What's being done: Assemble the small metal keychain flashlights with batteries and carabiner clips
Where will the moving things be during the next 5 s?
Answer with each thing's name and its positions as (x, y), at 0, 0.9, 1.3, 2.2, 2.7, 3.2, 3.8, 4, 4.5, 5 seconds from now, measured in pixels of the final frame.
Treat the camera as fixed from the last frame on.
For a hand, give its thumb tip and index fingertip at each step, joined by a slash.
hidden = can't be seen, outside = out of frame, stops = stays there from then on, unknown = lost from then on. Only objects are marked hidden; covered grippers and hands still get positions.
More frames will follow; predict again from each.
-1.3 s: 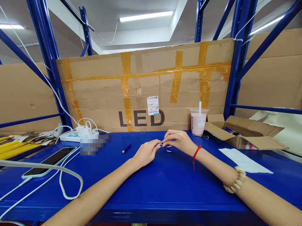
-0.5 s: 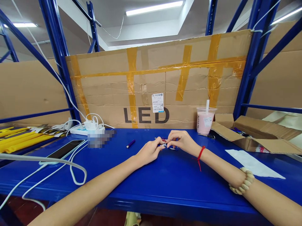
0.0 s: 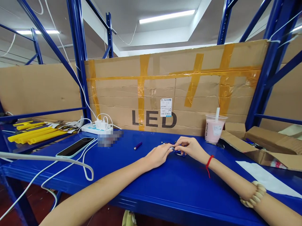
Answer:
right hand: (174, 148)/(175, 149) (172, 151)/(175, 152) (173, 148)/(175, 151) (172, 149)/(178, 157) (175, 144)/(178, 154) (173, 148)/(174, 157) (174, 144)/(175, 152) (174, 145)/(176, 154) (173, 148)/(178, 153) (175, 154)/(177, 157)

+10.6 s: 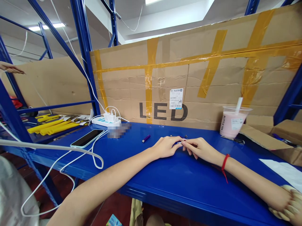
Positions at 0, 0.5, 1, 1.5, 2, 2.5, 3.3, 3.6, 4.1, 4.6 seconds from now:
left hand: (182, 144)/(186, 144) (182, 144)/(185, 144) (182, 144)/(185, 143) (182, 144)/(185, 144) (180, 138)/(183, 138) (183, 141)/(183, 145) (184, 147)/(183, 146) (182, 144)/(182, 145) (182, 143)/(184, 142) (183, 142)/(185, 141)
right hand: (181, 143)/(185, 152) (181, 143)/(185, 152) (181, 143)/(185, 152) (181, 142)/(185, 152) (184, 139)/(184, 138) (186, 140)/(185, 141) (185, 145)/(187, 146) (184, 143)/(185, 145) stops

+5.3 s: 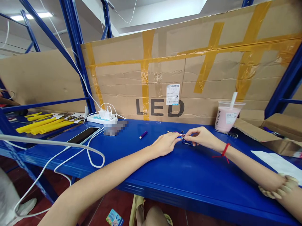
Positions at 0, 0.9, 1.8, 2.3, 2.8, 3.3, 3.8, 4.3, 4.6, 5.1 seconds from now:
blue metal keychain flashlight: (180, 137) (178, 141) (178, 135) (177, 135) (173, 132) stops
blue carabiner clip: (187, 143) (187, 143) (187, 143) (187, 143) (187, 143) (186, 144) (185, 142) (184, 134) (185, 137) (184, 136)
left hand: (181, 139)/(182, 138) (179, 141)/(182, 144) (179, 136)/(183, 135) (179, 137)/(180, 138) (177, 131)/(177, 135) (176, 127)/(173, 136) (178, 137)/(174, 138) (176, 132)/(173, 135) stops
right hand: (182, 138)/(185, 140) (181, 140)/(184, 147) (180, 134)/(185, 143) (180, 134)/(183, 143) (185, 128)/(187, 134) (186, 144)/(187, 145) (183, 146)/(182, 145) (180, 136)/(176, 131) (179, 138)/(175, 135) (179, 137)/(177, 137)

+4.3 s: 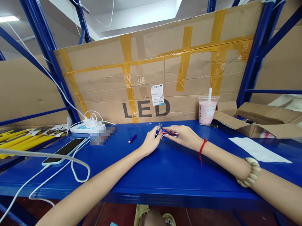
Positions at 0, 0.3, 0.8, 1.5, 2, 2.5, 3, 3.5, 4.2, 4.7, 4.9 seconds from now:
blue metal keychain flashlight: (158, 131) (158, 131) (158, 131) (159, 133) (161, 135) (160, 135) (159, 134) (158, 135) (160, 137) stops
dark purple flashlight barrel: (133, 138) (133, 138) (133, 138) (133, 138) (133, 138) (133, 138) (133, 138) (133, 138) (138, 132) (142, 127) (145, 125)
blue carabiner clip: (170, 132) (171, 135) (170, 135) (171, 126) (166, 128) (165, 128) (165, 130) (167, 134) (172, 140) stops
left hand: (162, 132)/(160, 135) (162, 132)/(160, 135) (163, 132)/(160, 135) (161, 125)/(161, 136) (166, 128)/(160, 139) (164, 128)/(159, 138) (163, 127)/(161, 137) (161, 135)/(159, 135) (144, 131)/(144, 127) (136, 135)/(136, 135) (147, 127)/(147, 126)
right hand: (166, 135)/(163, 131) (166, 137)/(162, 135) (165, 136)/(164, 137) (169, 126)/(167, 129) (167, 130)/(162, 127) (166, 130)/(162, 130) (165, 132)/(162, 132) (169, 133)/(167, 135) (177, 128)/(175, 127) (171, 130)/(170, 124) (172, 128)/(171, 123)

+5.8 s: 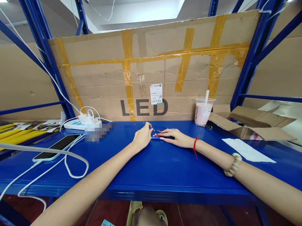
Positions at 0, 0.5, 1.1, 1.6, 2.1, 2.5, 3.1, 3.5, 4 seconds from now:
left hand: (152, 128)/(152, 128) (152, 124)/(151, 122) (155, 126)/(155, 125) (157, 129)/(156, 128) (156, 129)/(153, 127) (154, 130)/(151, 127) (151, 129)/(153, 129) (153, 130)/(154, 131) (150, 127)/(149, 129)
right hand: (163, 139)/(156, 135) (166, 132)/(163, 126) (166, 130)/(162, 129) (159, 131)/(159, 131) (161, 132)/(161, 131) (156, 123)/(156, 123) (151, 128)/(150, 128) (152, 128)/(152, 130) (153, 128)/(154, 126)

